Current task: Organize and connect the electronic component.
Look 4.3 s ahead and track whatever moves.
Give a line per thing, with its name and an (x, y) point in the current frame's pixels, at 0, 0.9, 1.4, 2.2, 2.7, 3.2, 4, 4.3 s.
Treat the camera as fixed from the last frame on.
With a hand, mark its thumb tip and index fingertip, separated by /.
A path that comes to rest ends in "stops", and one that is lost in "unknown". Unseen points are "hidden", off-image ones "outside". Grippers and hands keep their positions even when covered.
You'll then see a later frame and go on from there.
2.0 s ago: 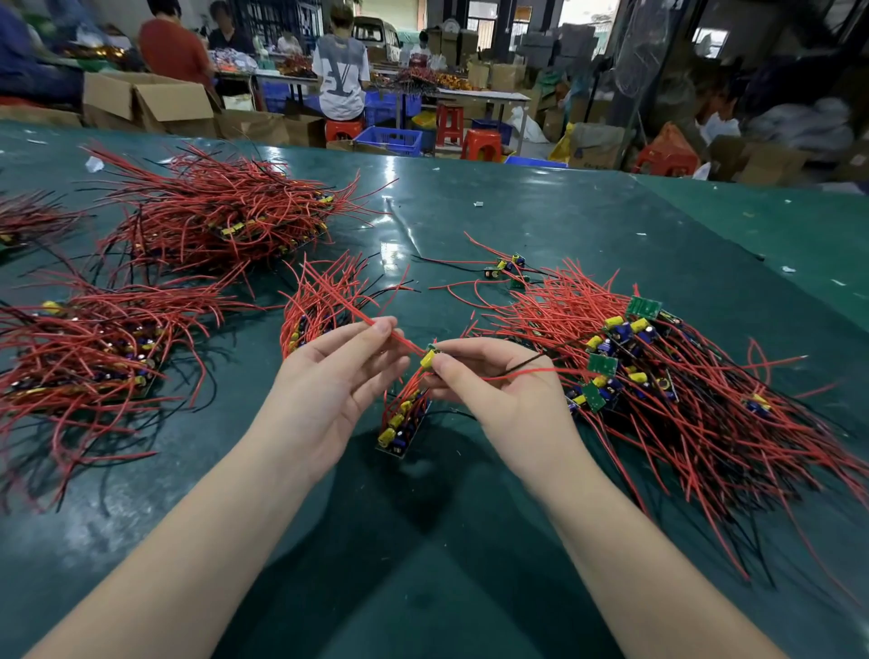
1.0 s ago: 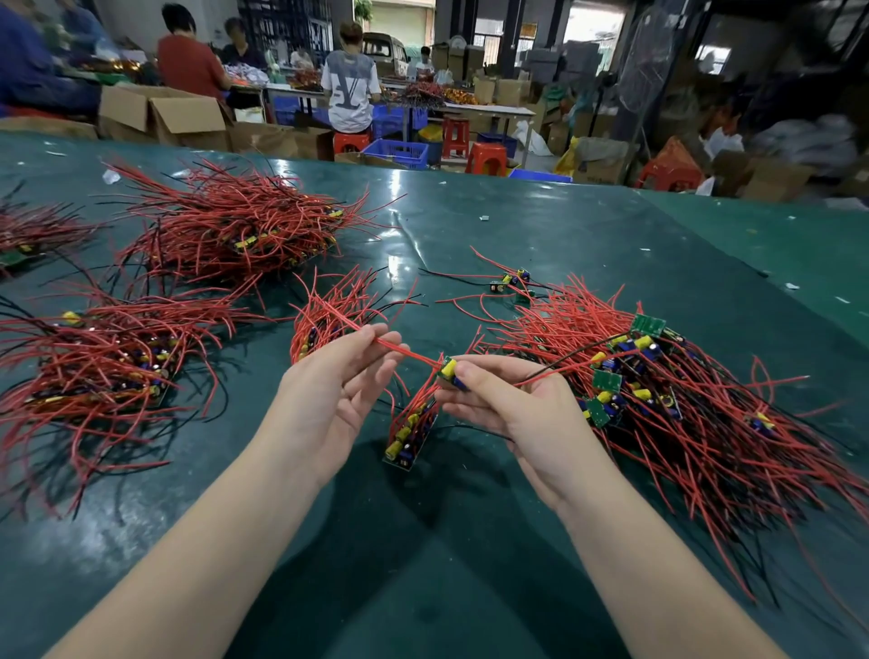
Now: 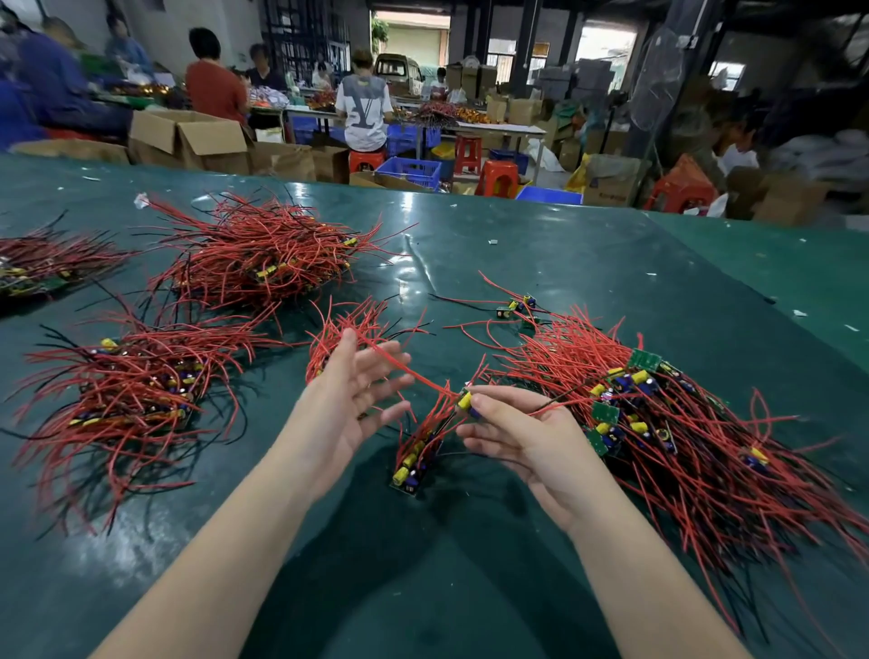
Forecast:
small circuit board with red and black wires: (466, 399) (451, 399) (450, 400) (447, 392) (454, 406) (446, 402) (422, 381) (420, 379)
left hand: (354, 329)/(403, 346) (445, 409)/(450, 392) (438, 406)/(455, 392) (440, 401)/(449, 385) (449, 414)/(456, 401) (440, 410)/(446, 396) (412, 385)/(422, 375) (410, 382)/(420, 374)
right hand: (471, 402)/(463, 395) (479, 399)/(481, 385) (473, 398)/(483, 390) (500, 381)/(492, 379) (498, 389)/(504, 385) (513, 379)/(515, 381) (541, 365)/(540, 372) (544, 360)/(541, 365)

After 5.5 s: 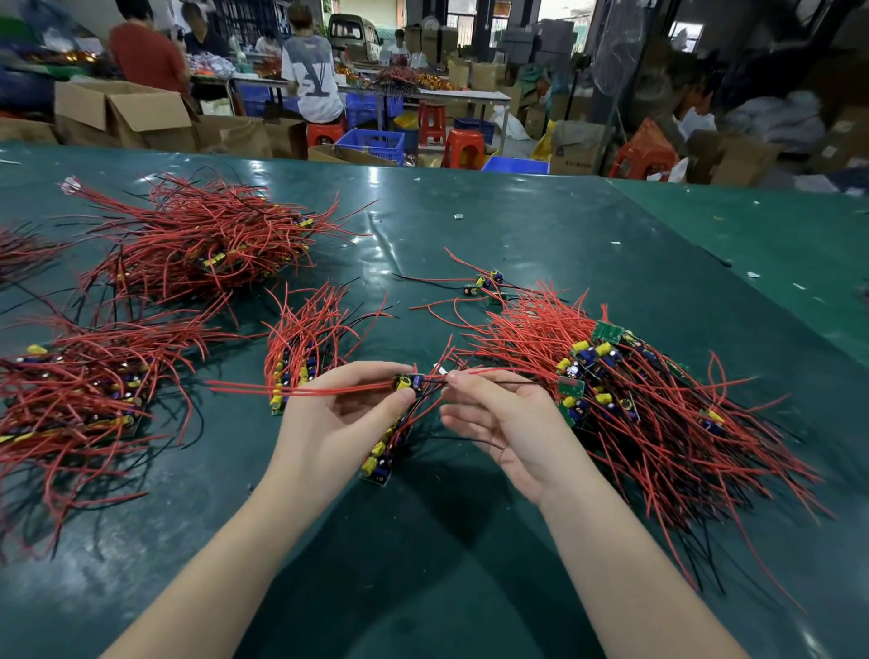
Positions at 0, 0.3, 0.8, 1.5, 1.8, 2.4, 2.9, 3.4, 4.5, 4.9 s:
small circuit board with red and black wires: (410, 383) (417, 389) (416, 386) (415, 386) (404, 380) (409, 380) (397, 381) (390, 373) (554, 321) hidden
left hand: (409, 397)/(413, 374) (415, 405)/(418, 382) (413, 401)/(417, 377) (403, 396)/(416, 379) (392, 390)/(404, 375) (397, 390)/(410, 375) (388, 385)/(397, 373) (380, 380)/(393, 367) (389, 375)/(414, 373) (380, 379)/(406, 378)
right hand: (446, 377)/(450, 381) (448, 378)/(448, 376) (448, 382)/(451, 377) (463, 374)/(471, 361) (461, 371)/(460, 364) (489, 344)/(473, 347) (501, 349)/(481, 357) (534, 334)/(499, 340) (567, 318)/(538, 322) (591, 348)/(585, 332)

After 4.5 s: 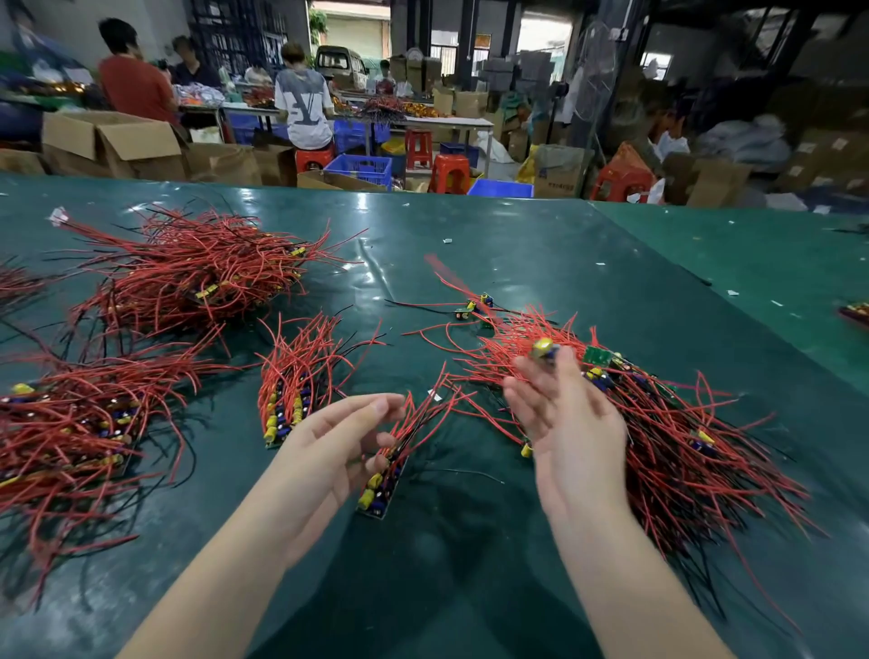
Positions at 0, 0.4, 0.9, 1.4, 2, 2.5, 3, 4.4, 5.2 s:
strip of wired circuit boards: (379, 488) (379, 488) (379, 488) (379, 488) (379, 488) (391, 449) (409, 439) (384, 432) (398, 443)
small circuit board with red and black wires: hidden hidden hidden hidden hidden hidden (418, 458) (408, 461) (498, 378)
left hand: (386, 409)/(410, 405) (376, 412)/(402, 410) (350, 412)/(374, 407) (355, 414)/(378, 411) (406, 450)/(390, 455) (382, 432)/(382, 439) (380, 433)/(391, 420) (381, 424)/(382, 426) (344, 409)/(340, 422)
right hand: (558, 348)/(530, 352) (583, 375)/(576, 360) (552, 367)/(545, 353) (546, 376)/(529, 371) (507, 398)/(486, 398) (470, 407)/(473, 399) (419, 447)/(411, 450) (408, 462)/(395, 457) (504, 373)/(485, 365)

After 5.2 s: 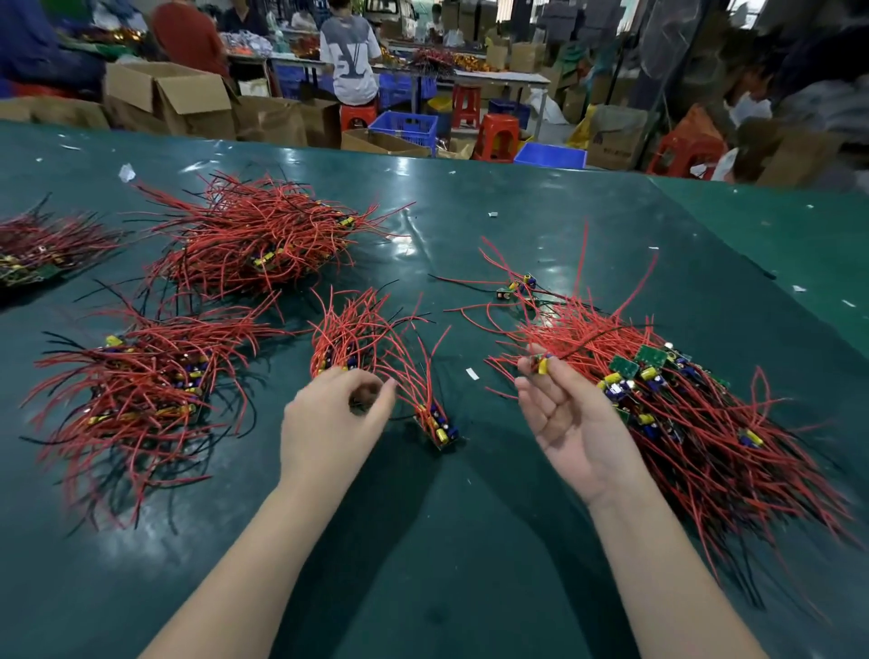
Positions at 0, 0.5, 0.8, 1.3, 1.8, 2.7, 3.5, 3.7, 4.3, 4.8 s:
small circuit board with red and black wires: (540, 365) (483, 385) (466, 399) (468, 398) (471, 386) stops
left hand: (390, 381)/(385, 392) (483, 386)/(492, 378) (456, 398)/(462, 389) (457, 398)/(460, 392) (441, 386)/(445, 378) (456, 389)/(460, 376) (437, 379)/(443, 379) (437, 380)/(439, 375) (433, 367)/(433, 351) (432, 370)/(442, 363)
right hand: (547, 362)/(529, 352) (492, 384)/(478, 375) (476, 399)/(475, 382) (478, 399)/(476, 396) (494, 384)/(493, 381) (490, 394)/(488, 373) (470, 405)/(473, 383) (474, 404)/(471, 385) (481, 397)/(473, 379) (474, 399)/(473, 384)

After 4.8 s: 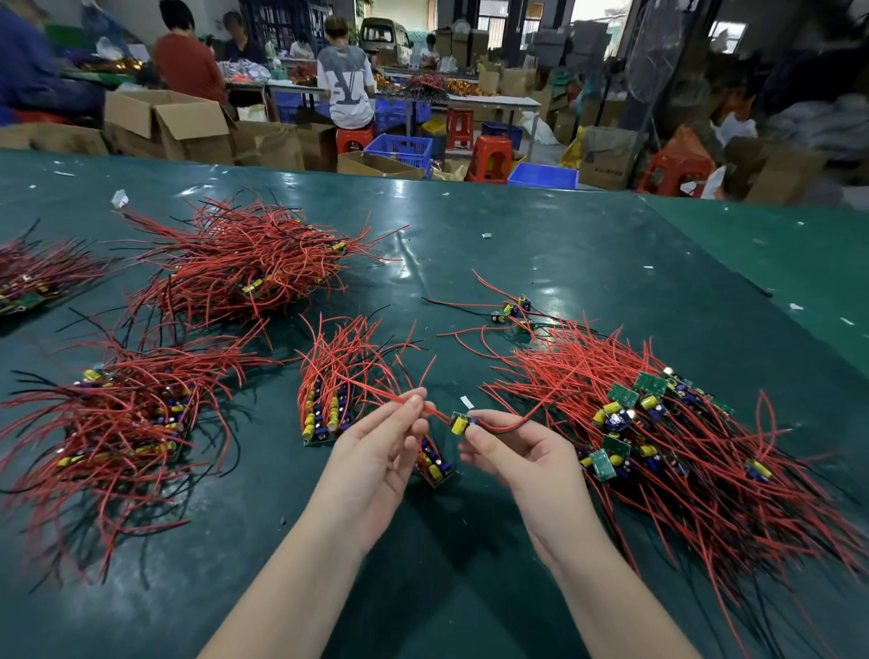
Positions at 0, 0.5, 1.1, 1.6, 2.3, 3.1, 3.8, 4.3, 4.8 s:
left hand: (421, 404)/(432, 396) (406, 400)/(415, 388) (383, 385)/(418, 389) (378, 381)/(402, 372) (360, 374)/(377, 373) (431, 417)/(431, 399) (453, 427)/(457, 412) (458, 432)/(468, 419) (464, 436)/(469, 420)
right hand: (467, 434)/(465, 419) (467, 438)/(462, 426) (478, 430)/(470, 413) (481, 427)/(470, 414) (486, 425)/(473, 413) (478, 429)/(464, 416) (482, 419)/(481, 400) (496, 417)/(496, 413) (499, 422)/(502, 409)

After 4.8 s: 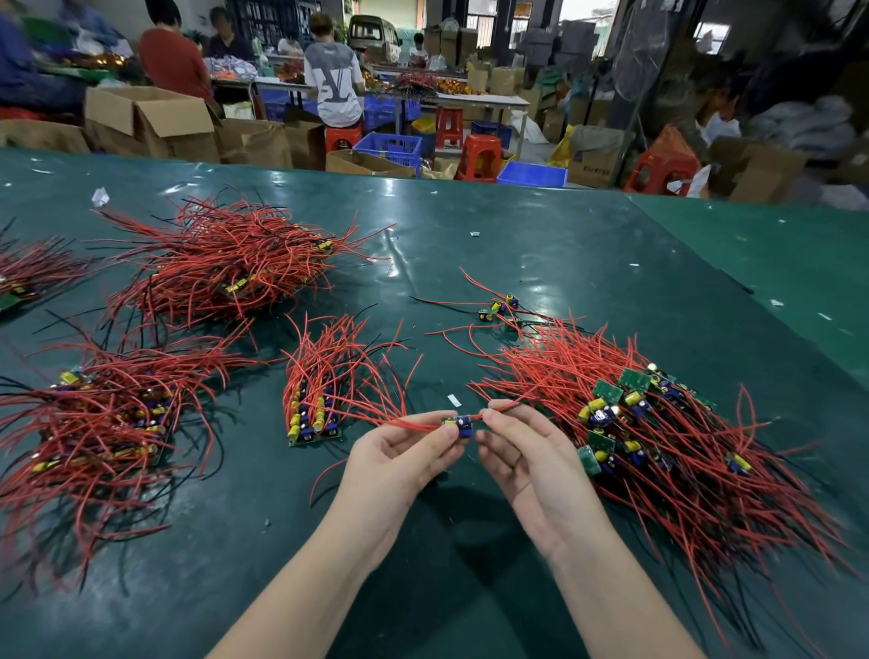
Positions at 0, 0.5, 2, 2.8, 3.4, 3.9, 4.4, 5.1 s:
small circuit board with red and black wires: (458, 427) (459, 429) (444, 417) (438, 419) (434, 417) (427, 409) (427, 406) (418, 396)
left hand: (449, 433)/(455, 418) (450, 438)/(460, 421) (432, 422)/(441, 408) (427, 420)/(438, 409) (424, 416)/(433, 405) (415, 414)/(429, 404) (414, 407)/(428, 394) (404, 401)/(420, 388)
right hand: (484, 419)/(487, 407) (487, 418)/(486, 409) (528, 394)/(523, 393) (547, 390)/(516, 394) (556, 394)/(527, 395) (560, 386)/(517, 373) (548, 395)/(506, 395) (488, 417)/(470, 409)

